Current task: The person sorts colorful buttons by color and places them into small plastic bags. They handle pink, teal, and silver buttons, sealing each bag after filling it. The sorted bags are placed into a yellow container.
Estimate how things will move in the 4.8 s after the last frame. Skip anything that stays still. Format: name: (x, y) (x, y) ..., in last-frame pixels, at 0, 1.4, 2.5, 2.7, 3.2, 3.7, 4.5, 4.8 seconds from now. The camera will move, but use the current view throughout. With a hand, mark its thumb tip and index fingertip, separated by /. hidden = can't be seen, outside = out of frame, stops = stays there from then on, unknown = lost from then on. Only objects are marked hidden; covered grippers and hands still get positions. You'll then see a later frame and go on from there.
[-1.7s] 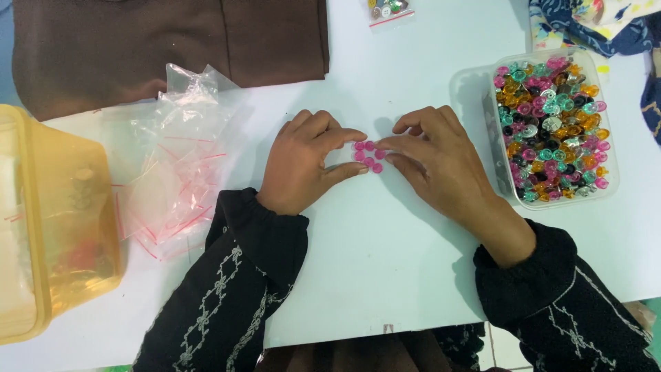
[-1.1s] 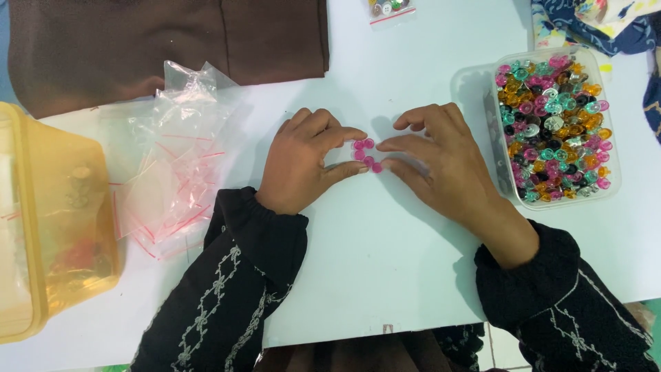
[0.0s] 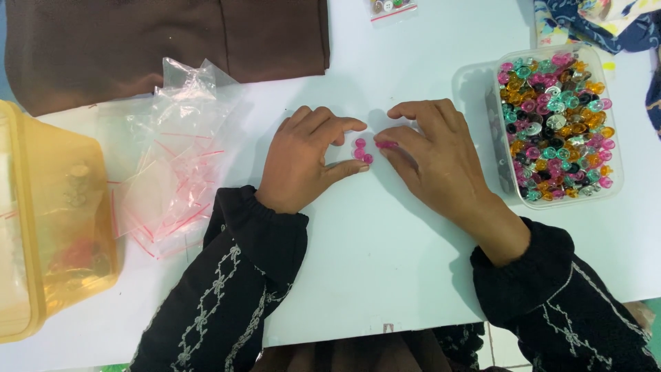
pink buttons: (372, 150) (379, 143) (384, 143) (383, 144) (379, 138) stops
small clear zip bag: hidden hidden hidden hidden hidden (162, 217) (168, 181) (274, 135)
left hand: (360, 163)/(362, 129) (359, 164)/(355, 136) (377, 158)/(372, 129) (376, 160)/(370, 130) (363, 205)/(345, 152) (167, 221)/(107, 192) (177, 256)/(60, 226) (254, 153)/(285, 151)
right hand: (389, 146)/(383, 140) (383, 148)/(374, 123) (391, 154)/(380, 126) (384, 156)/(372, 126) (370, 171)/(356, 129) (185, 212)/(140, 198) (214, 170)/(211, 168) (332, 150)/(324, 145)

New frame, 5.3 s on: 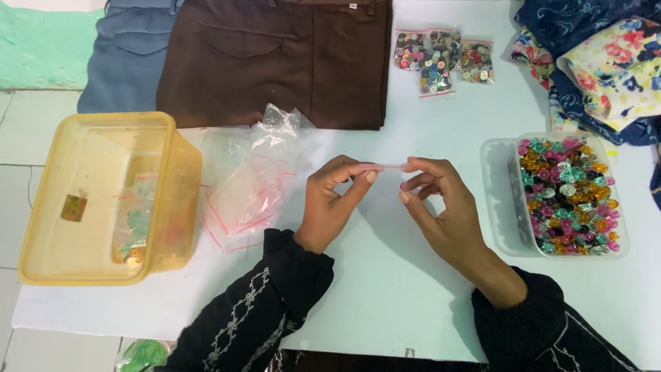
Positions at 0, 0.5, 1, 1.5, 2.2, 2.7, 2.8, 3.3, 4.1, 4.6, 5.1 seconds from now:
small clear zip bag: (384, 172) (397, 189) (386, 195) (377, 196) (378, 187) (379, 196) (376, 195) (372, 197) (366, 189) (377, 194) (383, 199)
left hand: (376, 173)/(381, 165) (385, 189)/(390, 183) (392, 201)/(381, 194) (400, 205)/(388, 184) (392, 193)/(388, 154) (399, 201)/(395, 174) (398, 199)/(393, 174) (393, 195)/(392, 173) (394, 197)/(387, 169) (400, 205)/(395, 179) (407, 212)/(404, 186)
right hand: (403, 192)/(408, 163) (411, 194)/(416, 171) (404, 203)/(400, 197) (392, 214)/(393, 203) (399, 203)/(397, 199) (389, 213)/(387, 195) (387, 216)/(383, 192) (383, 223)/(380, 191) (424, 199)/(416, 170) (431, 189)/(423, 175) (411, 199)/(409, 189)

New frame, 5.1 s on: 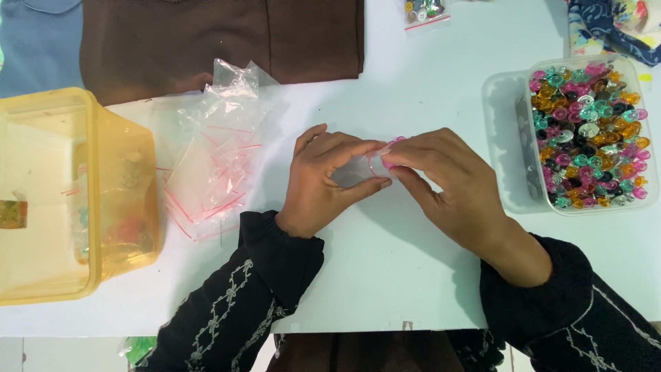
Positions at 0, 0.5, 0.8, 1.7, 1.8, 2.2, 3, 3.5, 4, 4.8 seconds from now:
pink buttons: (391, 151) (391, 148) (398, 152) (351, 168) (347, 167) (327, 164) (333, 169) (338, 174) (341, 174) (358, 186)
small clear zip bag: (360, 167) (349, 157) (352, 158) (357, 166) (357, 164) (350, 155) (360, 163) (361, 166) (360, 168) (373, 166)
left hand: (390, 179)/(384, 149) (376, 163)/(366, 132) (381, 169)/(370, 138) (389, 179)/(383, 144) (389, 179)/(380, 143) (379, 166)/(371, 134) (388, 177)/(381, 137) (390, 182)/(382, 141) (393, 184)/(386, 143) (360, 154)/(384, 138)
right hand: (392, 166)/(387, 155) (406, 163)/(389, 138) (404, 157)/(393, 140) (389, 167)/(384, 164) (398, 159)/(387, 156) (401, 165)/(377, 151) (398, 156)/(393, 149) (395, 159)/(383, 157) (392, 166)/(378, 168) (376, 179)/(373, 172)

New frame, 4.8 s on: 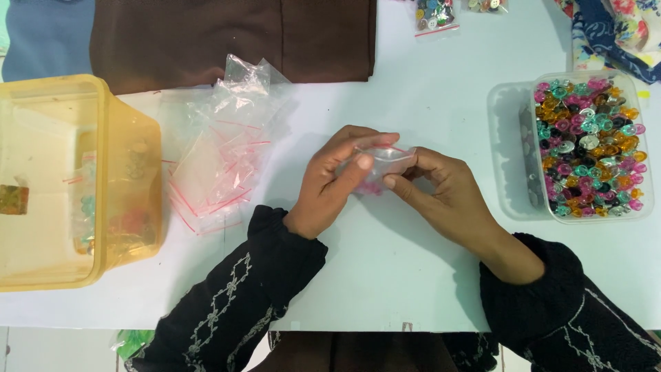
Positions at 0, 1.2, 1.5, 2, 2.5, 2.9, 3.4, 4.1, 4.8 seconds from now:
pink buttons: (370, 187) (381, 183) (381, 183) (394, 152) (360, 126) (364, 137) (365, 138) (376, 177) (391, 174)
small clear zip bag: (382, 168) (388, 173) (389, 173) (412, 146) (377, 143) (377, 145) (377, 140) (380, 154) (382, 141)
left hand: (371, 156)/(394, 142) (387, 169)/(386, 162) (387, 167)/(385, 163) (361, 147)/(382, 185) (346, 128)/(363, 110) (356, 138)/(360, 111) (346, 132)/(349, 106) (372, 150)/(385, 143) (391, 175)/(386, 141)
right hand: (384, 182)/(381, 174) (401, 169)/(402, 171) (396, 169)/(397, 165) (441, 138)/(440, 138) (402, 167)/(392, 159) (407, 158)/(398, 148) (409, 158)/(398, 147) (408, 164)/(411, 122) (396, 166)/(399, 157)

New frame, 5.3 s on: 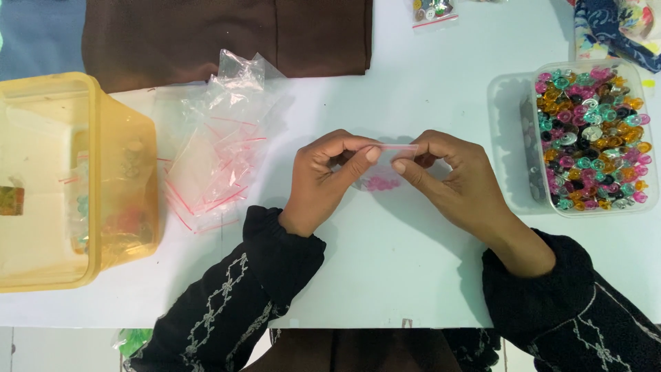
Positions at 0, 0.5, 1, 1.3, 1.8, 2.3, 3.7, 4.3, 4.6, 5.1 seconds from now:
pink buttons: (380, 184) (385, 181) (386, 180) (388, 180) (392, 163) (378, 141) (366, 148) (367, 139) (365, 132) (375, 140)
small clear zip bag: (384, 165) (390, 166) (390, 166) (397, 158) (400, 133) (396, 169) (389, 145) (396, 138) stops
left hand: (378, 151)/(382, 146) (378, 153)/(380, 152) (380, 156)/(380, 156) (390, 164)/(391, 157) (391, 169)/(390, 147) (372, 146)/(379, 125) (365, 138)/(359, 105) (371, 145)/(373, 119) (368, 143)/(367, 138) (357, 136)/(358, 104)
right hand: (395, 165)/(400, 166) (402, 157)/(400, 154) (408, 155)/(404, 159) (420, 144)/(412, 145) (411, 148)/(411, 141) (417, 147)/(405, 146) (422, 140)/(417, 128) (418, 138)/(416, 121) (415, 138)/(409, 139) (410, 140)/(401, 139)

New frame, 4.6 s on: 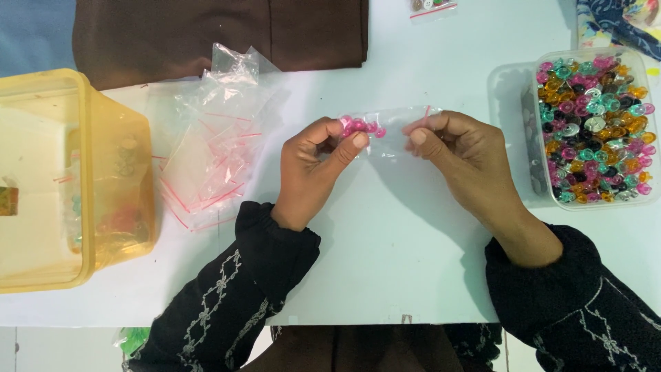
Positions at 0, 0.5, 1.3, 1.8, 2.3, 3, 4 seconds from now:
pink buttons: (360, 127) (371, 135) (377, 154) (372, 157) (375, 152) (397, 159) (361, 186)
small clear zip bag: (390, 131) (388, 132) (395, 149) (390, 154) (386, 147) (407, 142) (368, 166)
left hand: (364, 138)/(363, 133) (353, 131)/(353, 98) (385, 163)/(377, 117) (380, 162)/(379, 123) (375, 153)/(372, 119) (386, 155)/(395, 174) (364, 156)/(366, 153)
right hand: (412, 132)/(406, 133) (407, 134)/(399, 133) (394, 174)/(396, 160) (390, 165)/(391, 161) (395, 155)/(388, 153) (440, 112)/(434, 125) (399, 148)/(407, 154)

